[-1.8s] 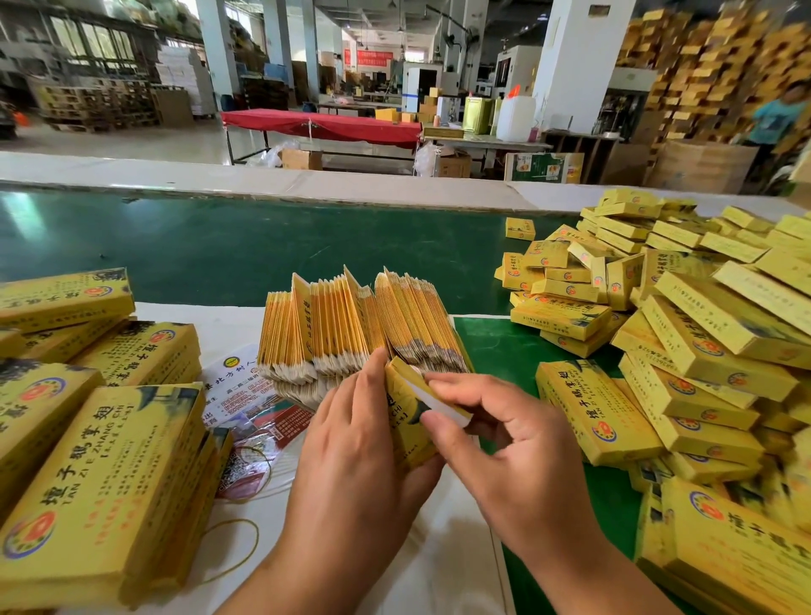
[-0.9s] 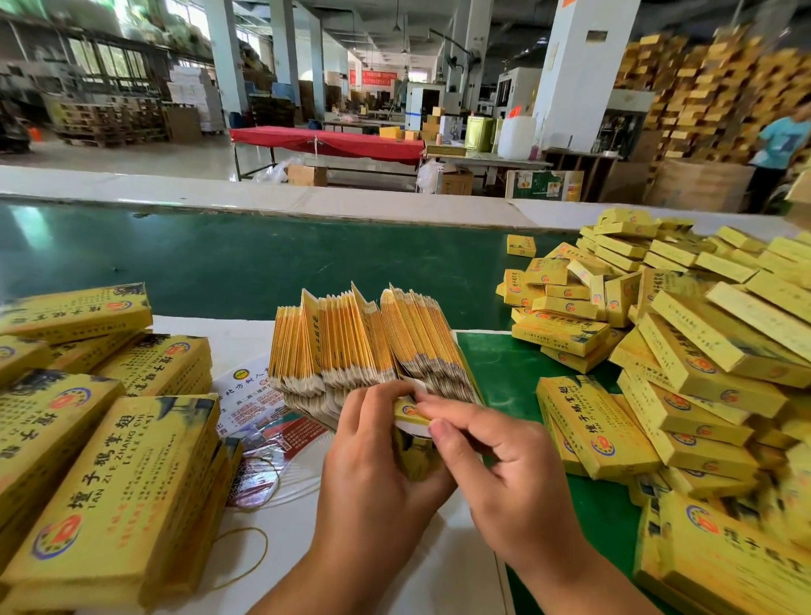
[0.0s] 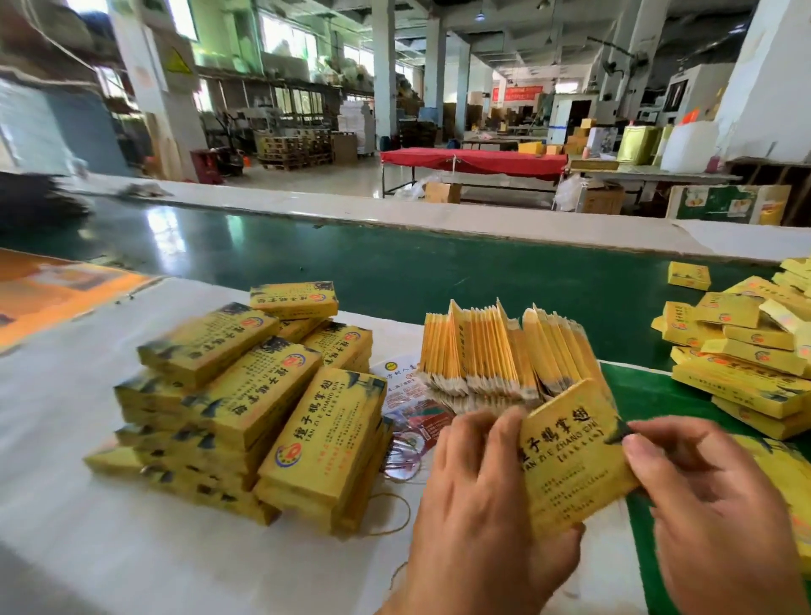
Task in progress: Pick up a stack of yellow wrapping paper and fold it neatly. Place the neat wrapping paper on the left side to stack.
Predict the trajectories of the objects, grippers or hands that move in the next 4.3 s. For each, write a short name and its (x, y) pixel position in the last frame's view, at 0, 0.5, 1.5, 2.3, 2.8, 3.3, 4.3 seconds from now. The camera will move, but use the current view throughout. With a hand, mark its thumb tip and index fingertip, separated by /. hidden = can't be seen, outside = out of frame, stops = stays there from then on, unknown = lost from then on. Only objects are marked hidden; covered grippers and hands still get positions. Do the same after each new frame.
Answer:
yellow printed paper box: (573, 459) outside (283, 512) stops
yellow printed paper box: hidden hidden hidden (661, 377) (635, 425) (599, 491) (573, 486)
left hand: (596, 550)/(537, 412) outside/(245, 606) unknown
right hand: (642, 452)/(626, 429) (638, 433)/(592, 427) (604, 430)/(630, 380) (705, 406)/(706, 420) unknown

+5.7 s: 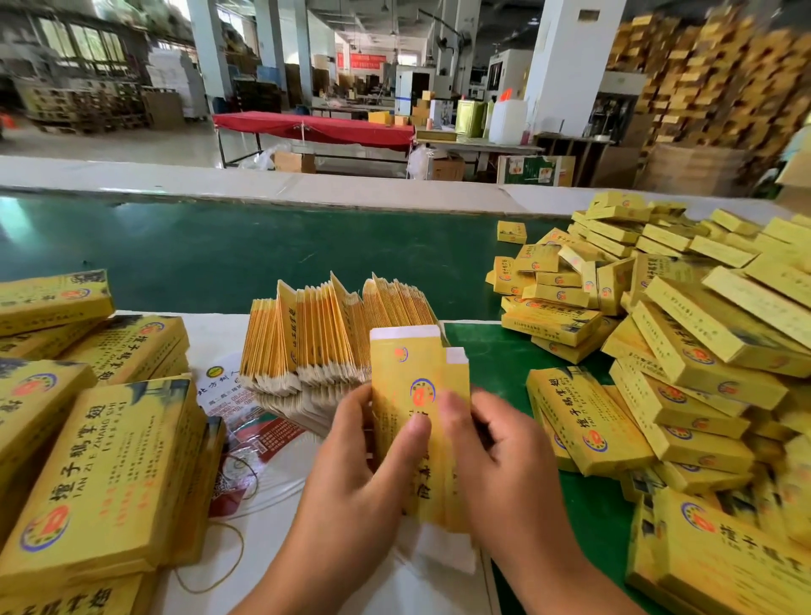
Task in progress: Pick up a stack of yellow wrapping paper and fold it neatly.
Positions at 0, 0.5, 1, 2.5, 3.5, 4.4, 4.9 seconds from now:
yellow printed paper box: (421, 431) (404, 486) (420, 502) (419, 512) (416, 522) (415, 437) (402, 435)
left hand: (427, 416)/(419, 391) (424, 483)/(466, 443) (431, 510)/(420, 561) (410, 435)/(406, 388) (401, 430)/(406, 408) (443, 502)/(399, 393) (429, 478)/(381, 382)
right hand: (446, 390)/(435, 432) (454, 413)/(444, 373) (478, 403)/(476, 450) (440, 426)/(429, 377) (433, 421)/(432, 429) (440, 398)/(447, 428) (412, 429)/(413, 391)

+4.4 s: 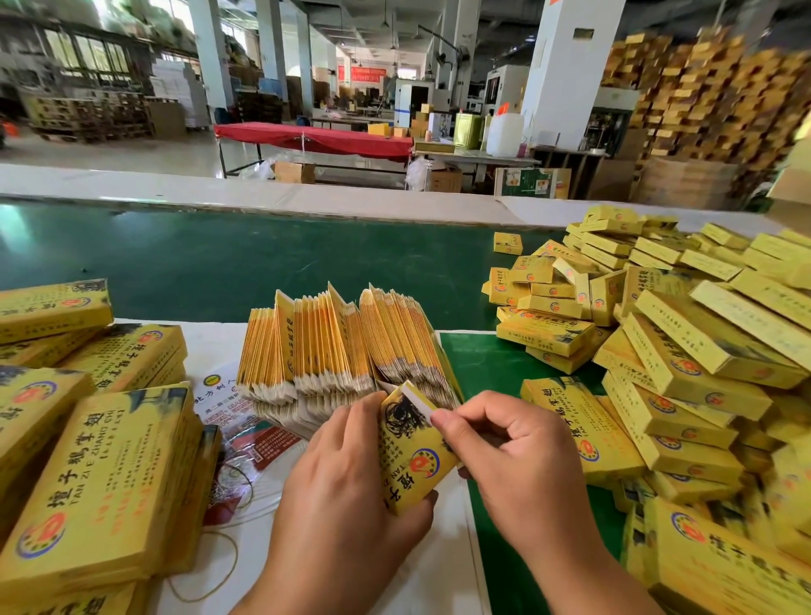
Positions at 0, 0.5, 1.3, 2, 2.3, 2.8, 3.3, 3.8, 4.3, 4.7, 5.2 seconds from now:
yellow printed paper box: (412, 446) (397, 444) (457, 452) (408, 458) (412, 468) (407, 472) (408, 474) (409, 474) (404, 439) (405, 441) (396, 439)
left hand: (439, 511)/(396, 403) (425, 488)/(378, 391) (438, 478)/(441, 404) (401, 447)/(384, 401) (410, 445)/(394, 436) (395, 441)/(380, 354) (396, 436)/(394, 422) (399, 423)/(394, 405) (448, 494)/(389, 391) (439, 488)/(390, 386) (430, 478)/(375, 378)
right hand: (436, 408)/(443, 438) (408, 438)/(410, 401) (449, 437)/(434, 444) (438, 425)/(443, 395) (446, 427)/(445, 435) (441, 432)/(454, 353) (444, 428)/(427, 419) (429, 422)/(429, 422) (433, 403)/(435, 412) (444, 401)/(430, 419) (416, 427)/(415, 400)

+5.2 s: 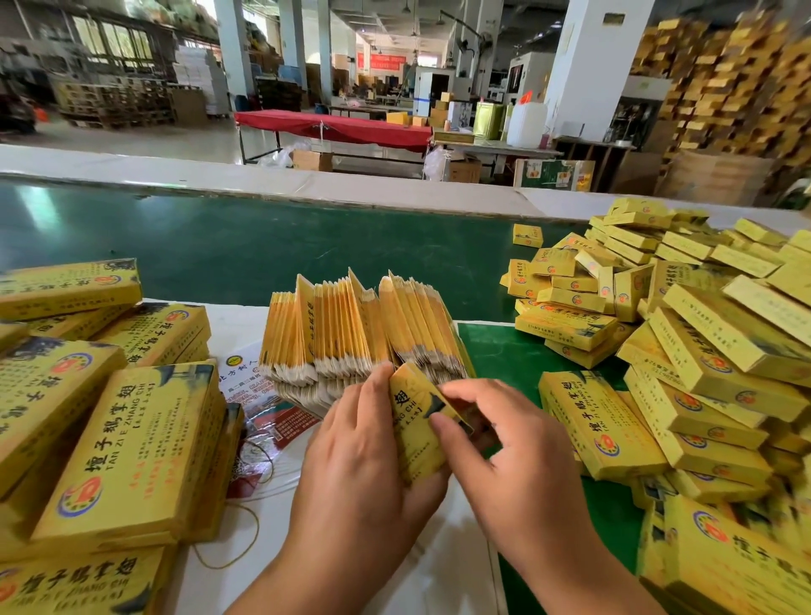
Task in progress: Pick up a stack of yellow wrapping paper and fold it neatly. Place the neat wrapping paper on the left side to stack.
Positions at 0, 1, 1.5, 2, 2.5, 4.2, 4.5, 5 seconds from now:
yellow printed paper box: (418, 422) outside (44, 350) (84, 361) stops
yellow printed paper box: hidden hidden hidden hidden (467, 370) (428, 497) (420, 513) (416, 530)
left hand: (448, 463)/(396, 364) (91, 359)/(18, 299) (127, 365)/(37, 309) (452, 457)/(420, 375) (449, 440)/(451, 435) (416, 489)/(462, 451) (436, 466)/(482, 434) (473, 506)/(501, 456)
right hand: (436, 413)/(436, 386) (447, 432)/(426, 419) (471, 405)/(460, 420) (461, 402)/(463, 363) (462, 414)/(476, 401) (409, 471)/(394, 397) (411, 462)/(400, 399) (425, 467)/(439, 474)

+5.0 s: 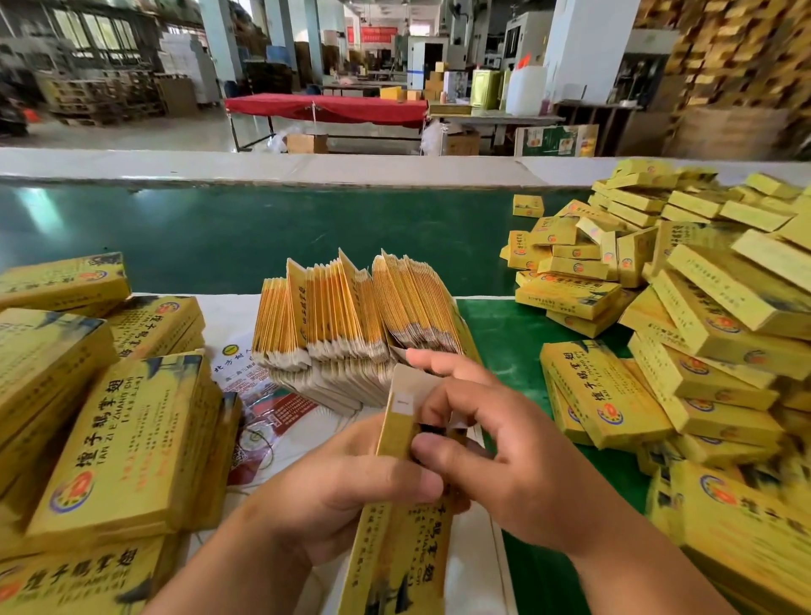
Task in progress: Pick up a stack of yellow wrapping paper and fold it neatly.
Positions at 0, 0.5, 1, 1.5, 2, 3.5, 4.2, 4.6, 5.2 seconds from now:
yellow printed paper box: (405, 507) (402, 466) (419, 432) (415, 447) (402, 435) (422, 484) (437, 489) (427, 493) (423, 418)
left hand: (460, 481)/(493, 430) (442, 458)/(468, 426) (473, 456)/(430, 391) (361, 348)/(396, 372) (435, 405)/(449, 382) (433, 400)/(403, 351) (421, 384)/(405, 399) (425, 406)/(410, 397) (467, 470)/(424, 378)
right hand: (413, 444)/(428, 450) (433, 408)/(432, 371) (434, 406)/(420, 412) (446, 365)/(446, 423) (432, 384)/(424, 335) (447, 400)/(460, 323) (445, 388)/(429, 372) (443, 379)/(430, 379) (435, 387)/(422, 367)

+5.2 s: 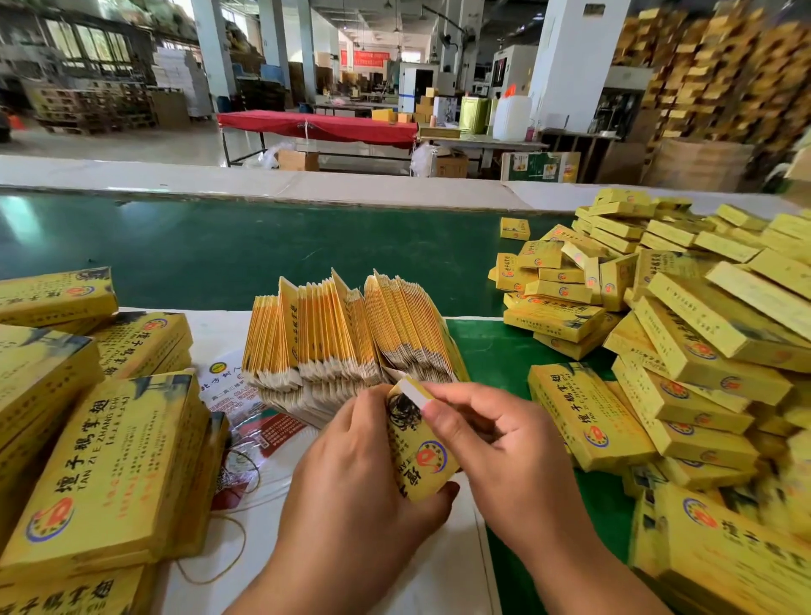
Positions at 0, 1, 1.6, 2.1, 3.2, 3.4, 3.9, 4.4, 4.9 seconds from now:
yellow printed paper box: (418, 441) (399, 432) (419, 420) (409, 444) (409, 453) (409, 454) (410, 421) (421, 427) (408, 431)
left hand: (461, 494)/(419, 400) (425, 467)/(396, 380) (416, 421)/(415, 392) (415, 432)/(378, 379) (394, 414)/(398, 406) (404, 414)/(397, 404) (467, 462)/(391, 365) (458, 477)/(414, 382) (446, 466)/(399, 368)
right hand: (431, 409)/(417, 389) (398, 438)/(389, 371) (462, 386)/(439, 418) (448, 407)/(446, 362) (444, 418)/(436, 403) (433, 413)/(436, 405) (431, 404)/(447, 413) (450, 387)/(438, 408) (430, 410)/(414, 391)

